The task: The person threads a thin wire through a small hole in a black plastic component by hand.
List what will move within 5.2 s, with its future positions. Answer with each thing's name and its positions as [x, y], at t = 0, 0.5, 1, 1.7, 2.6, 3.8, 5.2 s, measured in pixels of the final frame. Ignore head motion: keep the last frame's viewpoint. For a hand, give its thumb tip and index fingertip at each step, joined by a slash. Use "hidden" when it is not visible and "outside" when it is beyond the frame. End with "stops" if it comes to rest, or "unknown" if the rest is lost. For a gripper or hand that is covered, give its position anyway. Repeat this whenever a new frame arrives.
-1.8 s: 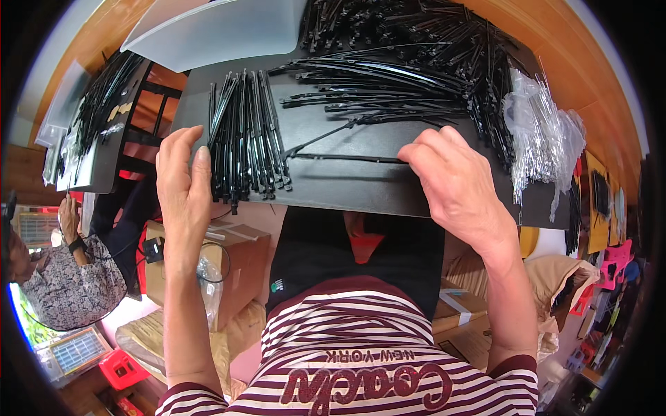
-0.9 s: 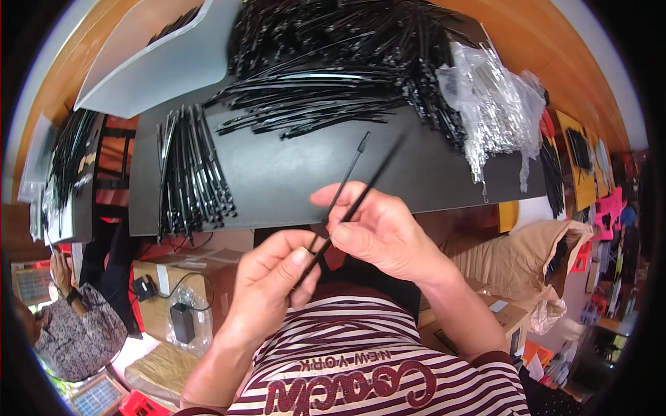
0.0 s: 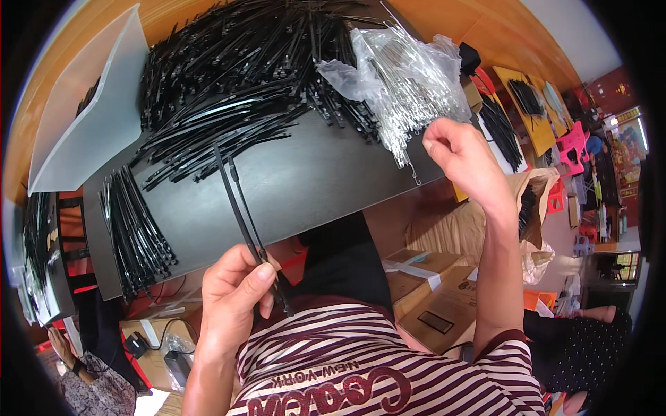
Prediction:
black hinged plastic rib: [250, 234] [262, 241] [263, 241] [245, 236] [225, 253] [202, 265] [246, 224]
thin silver hooked wire: hidden hidden [421, 144] [419, 176] [261, 230] [254, 248] [275, 220]
left hand: [268, 265]/[271, 270] [278, 265]/[279, 272] [277, 264]/[277, 261] [263, 257]/[259, 252] [234, 260]/[243, 260] [231, 295]/[237, 287] [255, 277]/[249, 270]
right hand: [429, 141]/[431, 145] [430, 150]/[433, 150] [444, 164]/[446, 167] [426, 225]/[429, 224] [265, 257]/[266, 256] [261, 268]/[265, 271] [265, 245]/[264, 245]

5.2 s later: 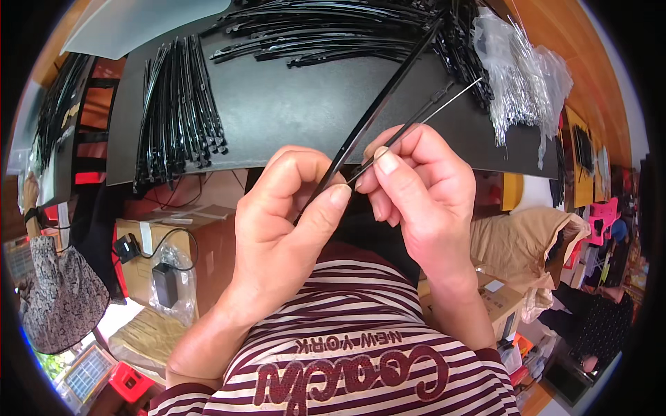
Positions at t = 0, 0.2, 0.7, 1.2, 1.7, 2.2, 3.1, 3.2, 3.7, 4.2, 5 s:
black hinged plastic rib: [362, 125] [366, 124] [377, 136] [318, 92] [145, 111] hidden hidden hidden hidden hidden hidden
thin silver hooked wire: [406, 133] [408, 139] [402, 143] [321, 91] hidden hidden hidden hidden hidden hidden hidden
black hinged plastic rib: hidden hidden hidden hidden hidden [375, 97] [525, 123] [494, 121] [365, 103] [359, 116] [352, 166]
left hand: [343, 195]/[336, 184] [344, 195]/[337, 182] [346, 196]/[343, 194] [286, 171]/[292, 140] [139, 133]/[138, 119] [136, 138]/[130, 118] [330, 54]/[336, 37] [354, 74]/[357, 53] [376, 100]/[393, 109] [377, 130]/[384, 140] [353, 159]/[358, 171]
right hand: [382, 157]/[376, 157] [380, 160]/[374, 154] [374, 168]/[380, 175] [403, 158]/[401, 142] [354, 67]/[357, 63] [365, 159]/[362, 140] [534, 176]/[563, 156] [502, 221]/[526, 201] [387, 190]/[397, 164] [402, 182]/[394, 187] [514, 158]/[515, 155]

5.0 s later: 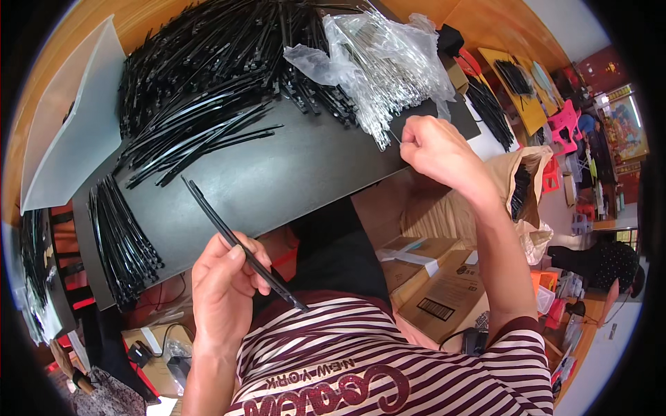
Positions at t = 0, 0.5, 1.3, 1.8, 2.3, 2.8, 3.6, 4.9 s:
black hinged plastic rib: [239, 248] [246, 245] [236, 240] [235, 249] [227, 258] [226, 261] [227, 261] [210, 260]
thin silver hooked wire: [391, 133] [405, 159] [440, 165] [285, 194] [257, 225] [260, 228] [286, 247] [256, 253]
left hand: [235, 244]/[249, 247] [244, 245]/[254, 247] [242, 248]/[251, 251] [239, 256]/[246, 249] [223, 261]/[238, 263] [223, 268]/[241, 267] [216, 267]/[244, 272] [217, 278]/[240, 280]
right hand: [414, 146]/[416, 141] [428, 185]/[432, 183] [454, 217]/[458, 219] [280, 244]/[283, 249] [265, 264]/[265, 268] [267, 265]/[265, 266] [279, 278]/[268, 274] [270, 286]/[266, 288]

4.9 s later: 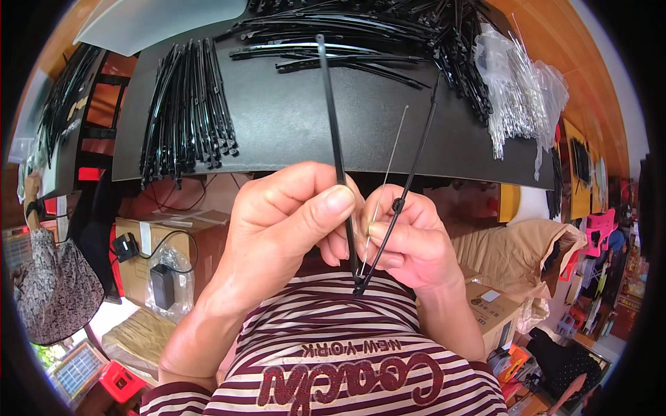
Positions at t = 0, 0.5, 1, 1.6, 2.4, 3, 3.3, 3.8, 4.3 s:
black hinged plastic rib: [339, 166] [319, 162] [307, 166] [302, 164] [307, 156] [342, 172] [346, 178] [350, 176] [361, 154]
thin silver hooked wire: [384, 185] [382, 191] [380, 187] [379, 184] [381, 180] [381, 168] [384, 170] [388, 170] [406, 168]
left hand: [346, 189]/[357, 205] [321, 181]/[342, 194] [316, 196]/[336, 199] [315, 194]/[337, 199] [328, 199]/[337, 208] [352, 202]/[352, 204] [362, 206]/[359, 213] [360, 203]/[358, 211] [361, 212]/[354, 204]
right hand: [382, 226]/[375, 227] [382, 225]/[379, 226] [378, 221]/[377, 223] [376, 216]/[374, 221] [371, 212]/[371, 218] [364, 199]/[363, 202] [370, 201]/[367, 203] [390, 192]/[386, 189] [390, 187]/[380, 178]

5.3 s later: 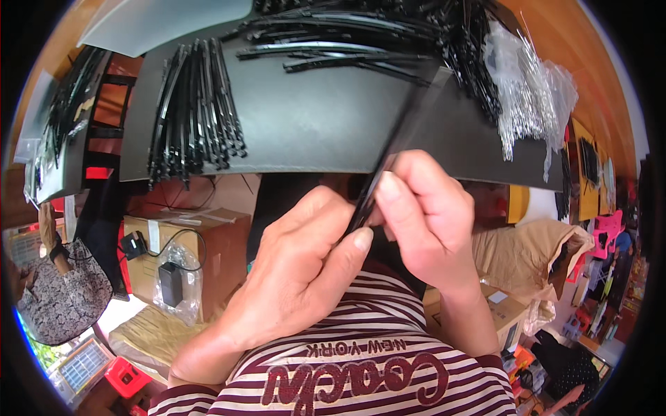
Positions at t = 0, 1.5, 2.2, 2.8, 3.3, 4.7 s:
bundle of black plastic ribs: [196, 109] [141, 120] [70, 133] hidden [171, 5] hidden
left hand: [364, 226]/[359, 224] [161, 107]/[140, 103] [74, 109]/[61, 111] unknown
right hand: [381, 181]/[386, 189] [160, 133]/[170, 121] [248, 190]/[245, 171] [283, 176]/[284, 162] [311, 154]/[306, 128] [381, 123]/[358, 126]

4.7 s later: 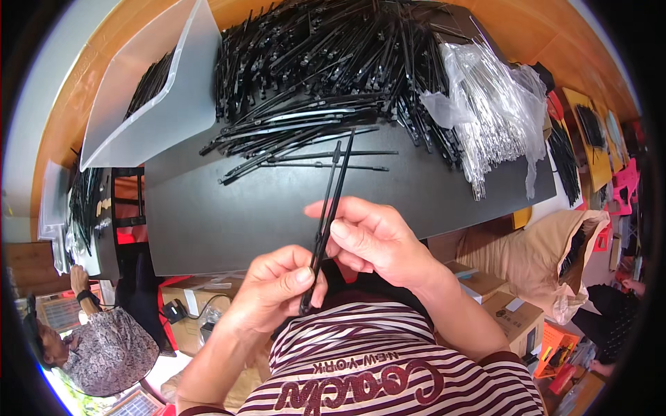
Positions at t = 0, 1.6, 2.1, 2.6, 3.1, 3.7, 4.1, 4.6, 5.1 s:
black hinged plastic rib: [327, 224] [311, 266] [310, 268] [296, 262] [286, 254] [268, 261] [264, 260] [260, 261] [248, 287]
thin silver hooked wire: hidden [493, 176] [495, 166] [528, 202] [330, 233] [323, 254] [314, 255] [312, 259] [301, 268]
left hand: [307, 268]/[315, 276] [315, 279]/[322, 281] [317, 285]/[322, 288] [310, 280]/[310, 274] [299, 277]/[303, 281] [295, 289]/[302, 290] [297, 297]/[301, 294] [295, 300]/[302, 296] [275, 311]/[281, 305]
right hand: [333, 225]/[320, 224] [506, 199]/[508, 204] [507, 182]/[509, 182] [536, 247]/[539, 246] [325, 255]/[326, 259] [323, 274]/[330, 270] [317, 277]/[322, 272] [314, 278]/[322, 276] [299, 288]/[305, 281]

